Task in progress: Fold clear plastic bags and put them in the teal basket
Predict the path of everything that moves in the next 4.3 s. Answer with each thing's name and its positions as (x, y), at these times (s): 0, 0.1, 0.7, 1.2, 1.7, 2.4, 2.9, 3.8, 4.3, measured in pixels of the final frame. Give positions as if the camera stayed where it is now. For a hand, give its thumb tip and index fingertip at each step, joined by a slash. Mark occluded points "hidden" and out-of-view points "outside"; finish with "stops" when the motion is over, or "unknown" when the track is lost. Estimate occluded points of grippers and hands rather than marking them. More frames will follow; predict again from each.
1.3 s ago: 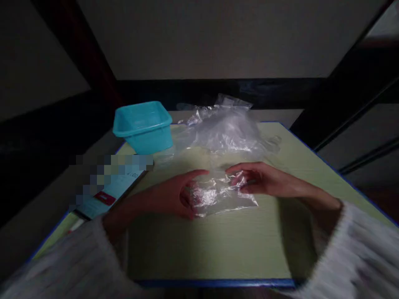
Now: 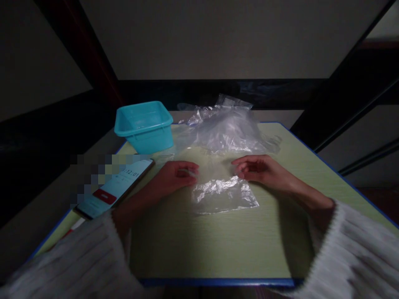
clear plastic glove: (221, 184) (221, 185) (222, 184) (220, 180) (220, 177) (212, 188) (214, 188) (216, 183) (221, 181)
left hand: (199, 182)/(199, 171) (198, 183)/(199, 172) (212, 196)/(219, 190) (228, 253)/(240, 207) (219, 242)/(230, 198) (204, 213)/(207, 176) (208, 211)/(210, 177) (205, 215)/(206, 175) (212, 201)/(213, 170)
right hand: (238, 178)/(232, 167) (238, 179)/(232, 170) (234, 177)/(226, 173) (233, 179)/(225, 175) (233, 181)/(225, 177) (221, 214)/(209, 178) (220, 214)/(210, 179) (228, 213)/(222, 174) (242, 178)/(237, 154)

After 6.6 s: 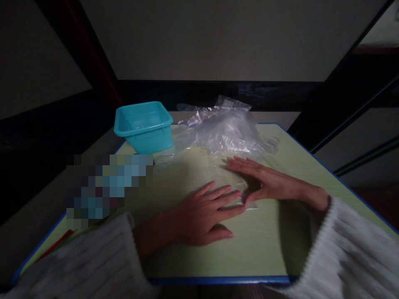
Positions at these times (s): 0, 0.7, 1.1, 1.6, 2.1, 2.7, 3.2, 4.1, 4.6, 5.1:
clear plastic glove: (218, 176) (218, 177) (218, 175) (218, 182) (219, 182) (219, 181) (219, 179) (219, 178) (223, 173) (233, 176)
left hand: (233, 238)/(245, 210) (233, 239)/(245, 210) (235, 247)/(242, 198) (209, 219)/(206, 214) (207, 215)/(204, 210) (207, 213)/(204, 207) (204, 209)/(204, 208) (202, 201)/(203, 206) (201, 184)/(202, 191) (194, 176)/(194, 179)
right hand: (242, 205)/(225, 167) (252, 216)/(228, 168) (254, 217)/(228, 169) (251, 210)/(246, 206) (249, 208)/(244, 208) (254, 200)/(248, 206) (255, 188)/(248, 192) (248, 188)/(246, 192) (253, 169)/(252, 174) (271, 160)/(277, 168)

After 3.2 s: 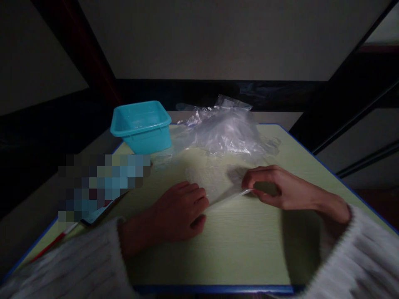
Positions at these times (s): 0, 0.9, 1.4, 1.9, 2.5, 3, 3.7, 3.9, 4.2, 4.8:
clear plastic glove: (218, 181) (218, 180) (222, 175) (232, 180) (219, 194) (216, 194) stops
left hand: (201, 212)/(201, 212) (200, 204)/(201, 209) (199, 187)/(200, 194) (191, 179)/(190, 182) (192, 169)/(190, 174) (188, 166)/(185, 166) (207, 193)/(207, 172) (207, 192)/(208, 171) (209, 194)/(209, 172) (199, 181)/(202, 169)
right hand: (255, 191)/(248, 195) (247, 192)/(246, 195) (253, 172)/(252, 177) (272, 163)/(278, 171) (235, 167)/(243, 173) (238, 166)/(240, 166) (221, 190)/(214, 176) (221, 190)/(214, 175) (218, 194)/(211, 174) (228, 184)/(224, 172)

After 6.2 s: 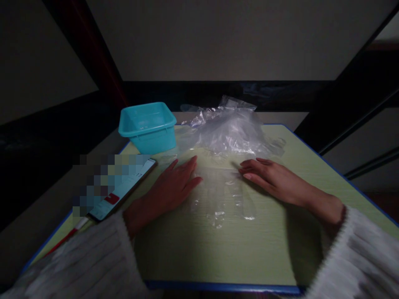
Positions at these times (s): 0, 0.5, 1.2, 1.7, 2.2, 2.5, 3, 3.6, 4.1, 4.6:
clear plastic glove: (218, 192) (217, 190) (211, 194) (205, 202) (205, 201) (208, 202) (216, 209) (217, 205) (219, 200) (223, 201)
left hand: (198, 178)/(198, 163) (197, 173)/(194, 154) (198, 171)/(194, 153) (197, 171)/(195, 154) (197, 171)/(197, 155) (194, 168)/(192, 154) (194, 168)/(193, 156) (194, 168)/(195, 156) (200, 174)/(198, 159) (225, 224)/(219, 182)
right hand: (243, 175)/(240, 173) (246, 171)/(238, 168) (239, 192)/(233, 188) (237, 204)/(227, 202) (238, 193)/(226, 193) (241, 197)/(234, 203) (244, 199)/(228, 187) (239, 219)/(222, 168) (241, 215)/(225, 168) (235, 218)/(220, 172)

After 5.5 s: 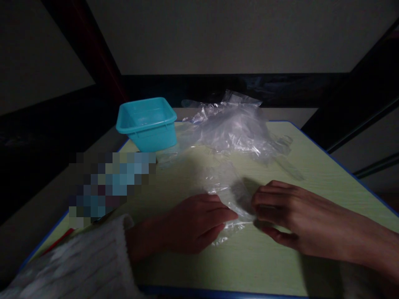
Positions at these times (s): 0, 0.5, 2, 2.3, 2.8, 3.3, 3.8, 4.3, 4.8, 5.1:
clear plastic glove: (226, 199) (226, 197) (224, 189) (223, 188) (223, 190) (224, 189) (229, 189) (221, 187) (219, 183) (217, 182)
left hand: (225, 223)/(238, 219) (225, 221)/(237, 217) (232, 256)/(238, 208) (227, 242)/(233, 220) (215, 217)/(216, 227) (216, 215)/(217, 226) (216, 210)/(216, 215) (215, 189)/(209, 191) (205, 181)/(201, 179) (205, 182)/(198, 177)
right hand: (261, 221)/(259, 227) (250, 221)/(252, 227) (253, 212)/(251, 218) (254, 208)/(253, 215) (255, 207)/(254, 214) (252, 205)/(244, 209) (251, 193)/(253, 201) (238, 175)/(245, 182) (233, 170)/(236, 164) (234, 169)/(236, 160)

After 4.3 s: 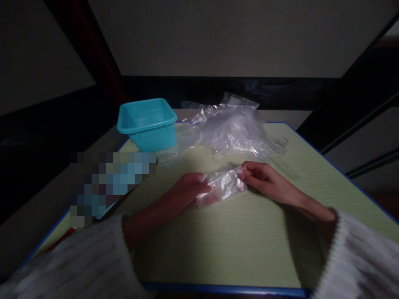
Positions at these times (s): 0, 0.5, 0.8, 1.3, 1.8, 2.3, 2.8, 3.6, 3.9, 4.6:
clear plastic glove: (220, 186) (217, 182) (216, 182) (216, 183) (214, 184) (212, 185) (210, 183) (214, 182) (214, 181) (218, 180)
left hand: (214, 188)/(209, 190) (204, 181)/(201, 179) (204, 182)/(198, 177) (200, 181)/(195, 175) (198, 195)/(194, 178) (194, 198)/(194, 179) (193, 173)/(191, 165) (206, 187)/(212, 187) (203, 184)/(210, 184) (205, 187)/(211, 182)
right hand: (237, 175)/(243, 182) (231, 170)/(234, 164) (232, 169)/(234, 160) (233, 169)/(231, 160) (234, 170)/(231, 158) (228, 172)/(221, 169) (211, 198)/(208, 173) (210, 198)/(215, 168) (223, 176)/(222, 158) (233, 166)/(235, 171)

